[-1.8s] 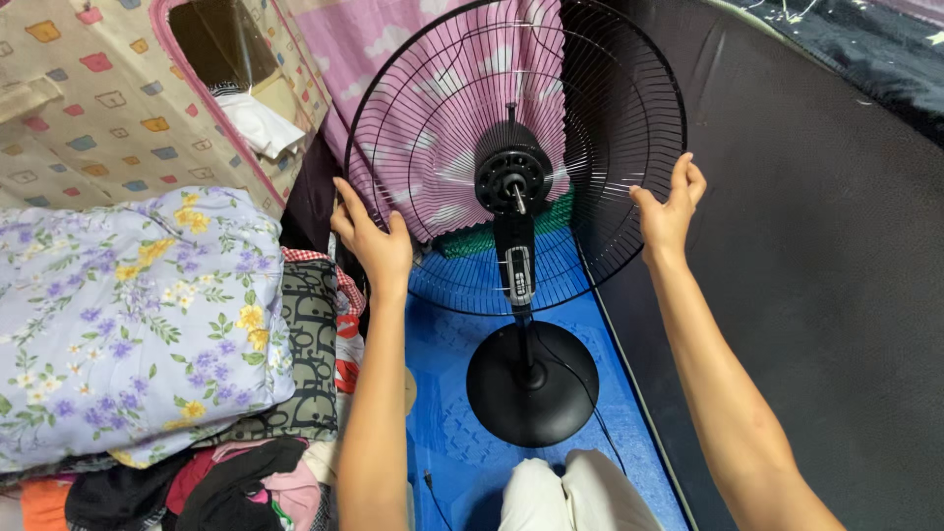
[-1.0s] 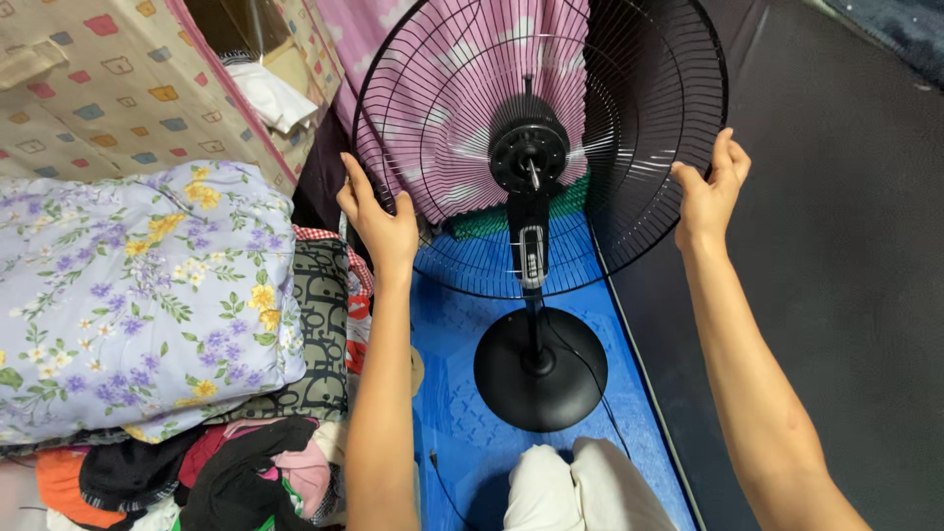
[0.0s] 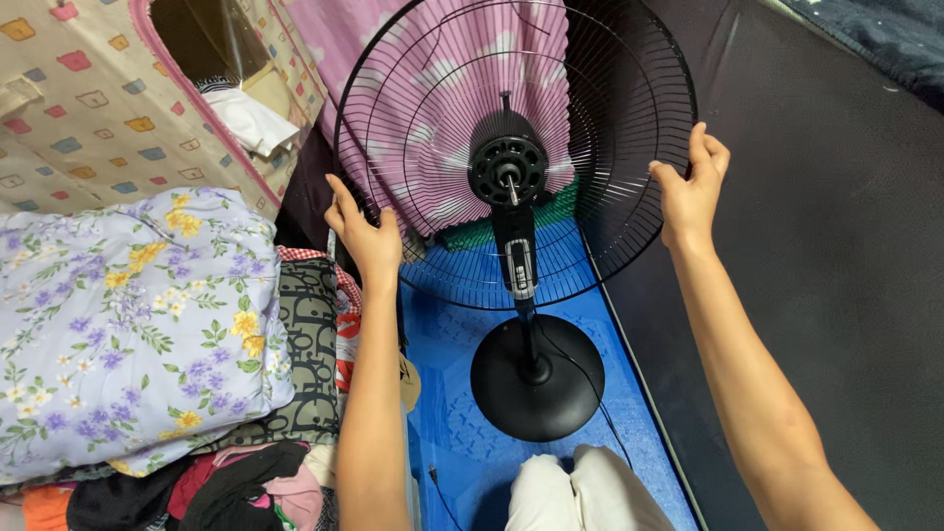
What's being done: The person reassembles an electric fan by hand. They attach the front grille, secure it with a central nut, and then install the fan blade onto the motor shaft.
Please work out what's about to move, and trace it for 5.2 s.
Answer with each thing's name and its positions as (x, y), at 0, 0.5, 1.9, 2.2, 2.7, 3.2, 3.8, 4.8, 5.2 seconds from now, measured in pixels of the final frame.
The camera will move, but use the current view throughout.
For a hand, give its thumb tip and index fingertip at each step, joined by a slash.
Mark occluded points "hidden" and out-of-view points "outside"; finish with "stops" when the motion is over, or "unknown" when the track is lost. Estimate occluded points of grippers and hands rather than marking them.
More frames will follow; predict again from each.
left hand: (388, 210)/(326, 177) (386, 200)/(325, 163) (398, 213)/(333, 172) (397, 213)/(326, 178) (396, 217)/(326, 183) (390, 232)/(316, 199) (361, 317)/(331, 290) outside outside
right hand: (652, 166)/(696, 122) (648, 165)/(689, 124) (648, 181)/(695, 129) (649, 183)/(704, 129) (644, 185)/(703, 130) (624, 198)/(694, 140) (479, 273)/(509, 206) outside/(254, 490) outside

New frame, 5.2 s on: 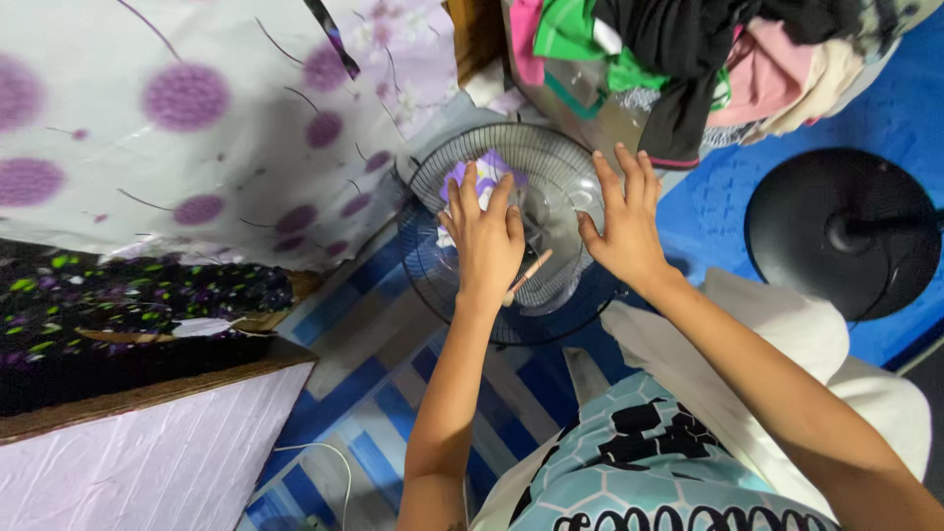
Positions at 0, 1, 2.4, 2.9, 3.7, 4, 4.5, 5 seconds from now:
black plastic ring nut: hidden hidden (586, 236) (702, 257) outside outside outside outside
left hand: (513, 211)/(508, 177) (544, 256)/(525, 253) (584, 225)/(576, 223) (682, 230)/(690, 238) outside outside outside outside
right hand: (583, 218)/(599, 155) (568, 285)/(556, 244) (576, 275)/(602, 209) (676, 294)/(740, 233) outside outside outside outside

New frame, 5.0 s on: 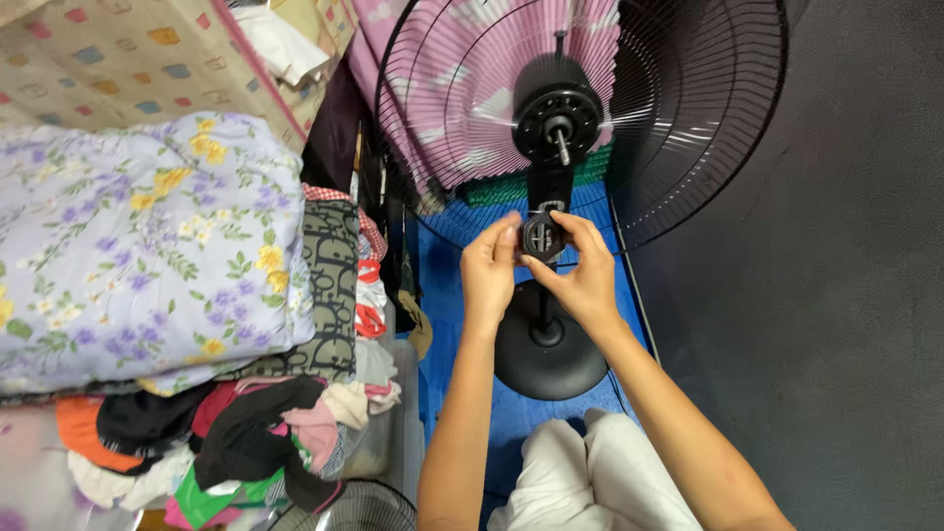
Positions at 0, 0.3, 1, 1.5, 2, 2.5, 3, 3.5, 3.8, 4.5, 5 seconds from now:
black plastic ring nut: (541, 236) (502, 249) (296, 409) (299, 488) (350, 518) (378, 505) (366, 493) (396, 413) (478, 361) (614, 300) (619, 300)
small brush with pale pink handle: (355, 482) (355, 482) (355, 482) (355, 482) (384, 505) (410, 526) (367, 510) (336, 469) (416, 392) (588, 330) (598, 330)
left hand: (512, 227)/(516, 212) (472, 247)/(473, 230) (269, 425)/(258, 408) (306, 508)/(310, 508) (359, 521)/(357, 519) (406, 510)/(411, 515) (377, 507)/(371, 511) (341, 469)/(326, 472) (418, 384)/(408, 395) (608, 321)/(597, 326) (616, 321)/(604, 327)
right hand: (530, 260)/(556, 213) (489, 276)/(514, 219) (311, 436)/(287, 380) (314, 513)/(285, 466) outside/(338, 501) (391, 524)/(368, 487) (380, 512)/(356, 475) (403, 400)/(380, 398) (498, 349)/(461, 339) (647, 290)/(596, 277) (652, 298)/(601, 277)

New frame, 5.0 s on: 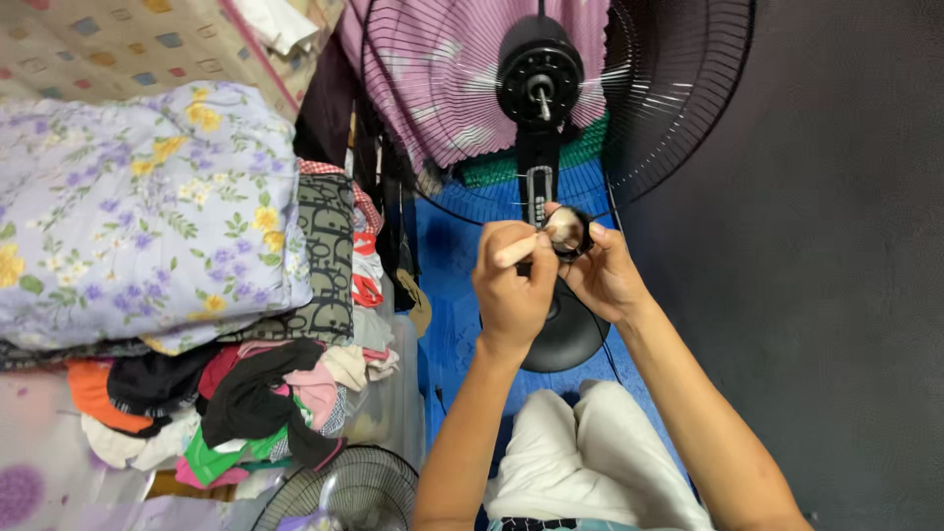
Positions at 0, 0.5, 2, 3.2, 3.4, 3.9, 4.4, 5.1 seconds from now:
black plastic ring nut: (568, 232) (564, 233) (512, 265) (343, 454) (368, 463) (393, 464) (396, 462) (470, 293)
small brush with pale pink handle: (533, 243) (518, 256) (461, 275) (296, 508) (345, 503) (399, 490) (385, 519) hidden
left hand: (546, 233)/(533, 236) (536, 251)/(519, 252) (477, 258)/(469, 266) (308, 485)/(295, 490) (351, 487)/(335, 490) (399, 474)/(388, 478) (399, 461)/(387, 456) (467, 304)/(447, 275)
right hand: (595, 226)/(552, 213) (586, 223)/(543, 207) (505, 293)/(508, 237) (362, 471)/(322, 440) (387, 479)/(347, 453) (408, 476)/(375, 453) (411, 477)/(379, 448) (468, 311)/(474, 255)

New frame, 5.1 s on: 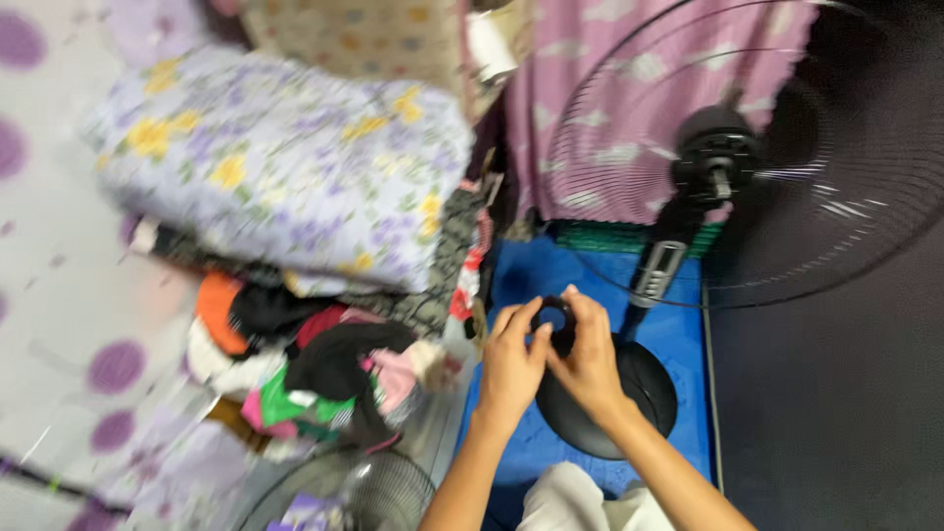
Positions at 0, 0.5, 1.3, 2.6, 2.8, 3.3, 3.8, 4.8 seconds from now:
black wire rear fan grille: (745, 140) (745, 140) (745, 140) (753, 165) (749, 165) (745, 164) stops
black plastic ring nut: (552, 320) (688, 275) (705, 212) (693, 211) (692, 208) (696, 205) (696, 206) (692, 212)
left hand: (547, 327)/(539, 300) (709, 295)/(675, 249) (717, 225)/(700, 186) (715, 223)/(678, 188) (719, 218)/(674, 189) (733, 207)/(678, 199) (735, 210)/(675, 202) (708, 229)/(702, 185)
right hand: (542, 336)/(568, 291) (656, 295)/(731, 265) (800, 181)/(801, 137) (906, 75)/(880, 38) (907, 74)/(876, 39) (908, 70)/(884, 37) (912, 69)/(886, 35) (915, 80)/(886, 35)

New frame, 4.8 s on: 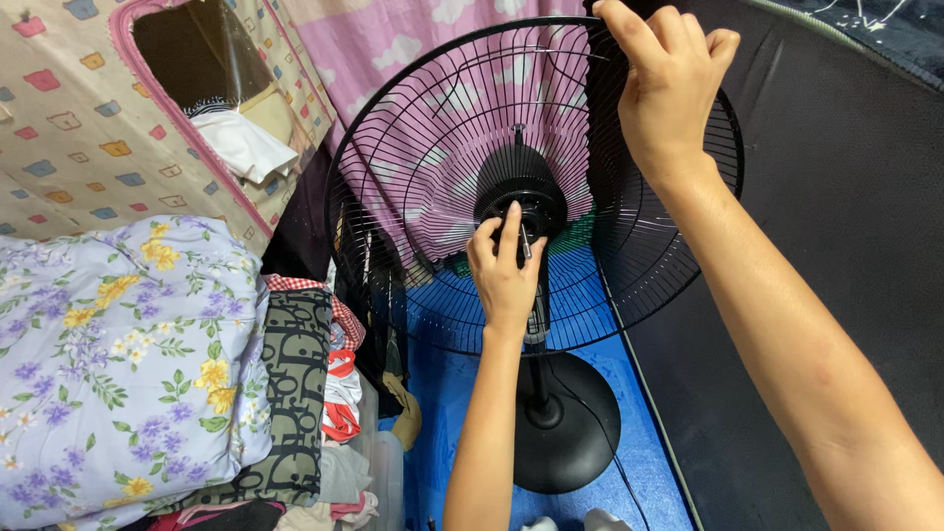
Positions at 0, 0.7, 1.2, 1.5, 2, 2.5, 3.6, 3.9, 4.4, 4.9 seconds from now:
black plastic ring nut: (519, 233) (520, 227) (520, 228) (521, 228) (522, 246) (527, 323) (548, 337) (557, 283) (524, 232) (527, 224)
left hand: (544, 242)/(515, 205) (557, 220)/(497, 229) (552, 225)/(501, 219) (551, 226)/(502, 215) (543, 251)/(509, 223) (569, 336)/(499, 283) (592, 357)/(526, 310) (552, 309)/(536, 277) (513, 256)/(502, 224) (521, 245)/(509, 213)
right hand: (655, 49)/(605, 14) (659, 54)/(605, 12) (654, 46)/(604, 10) (654, 46)/(604, 15) (655, 56)/(606, 17) (640, 52)/(608, 11) (600, 345)/(576, 307) (570, 292)/(573, 250) (543, 258)/(534, 207) (541, 246)/(540, 206)

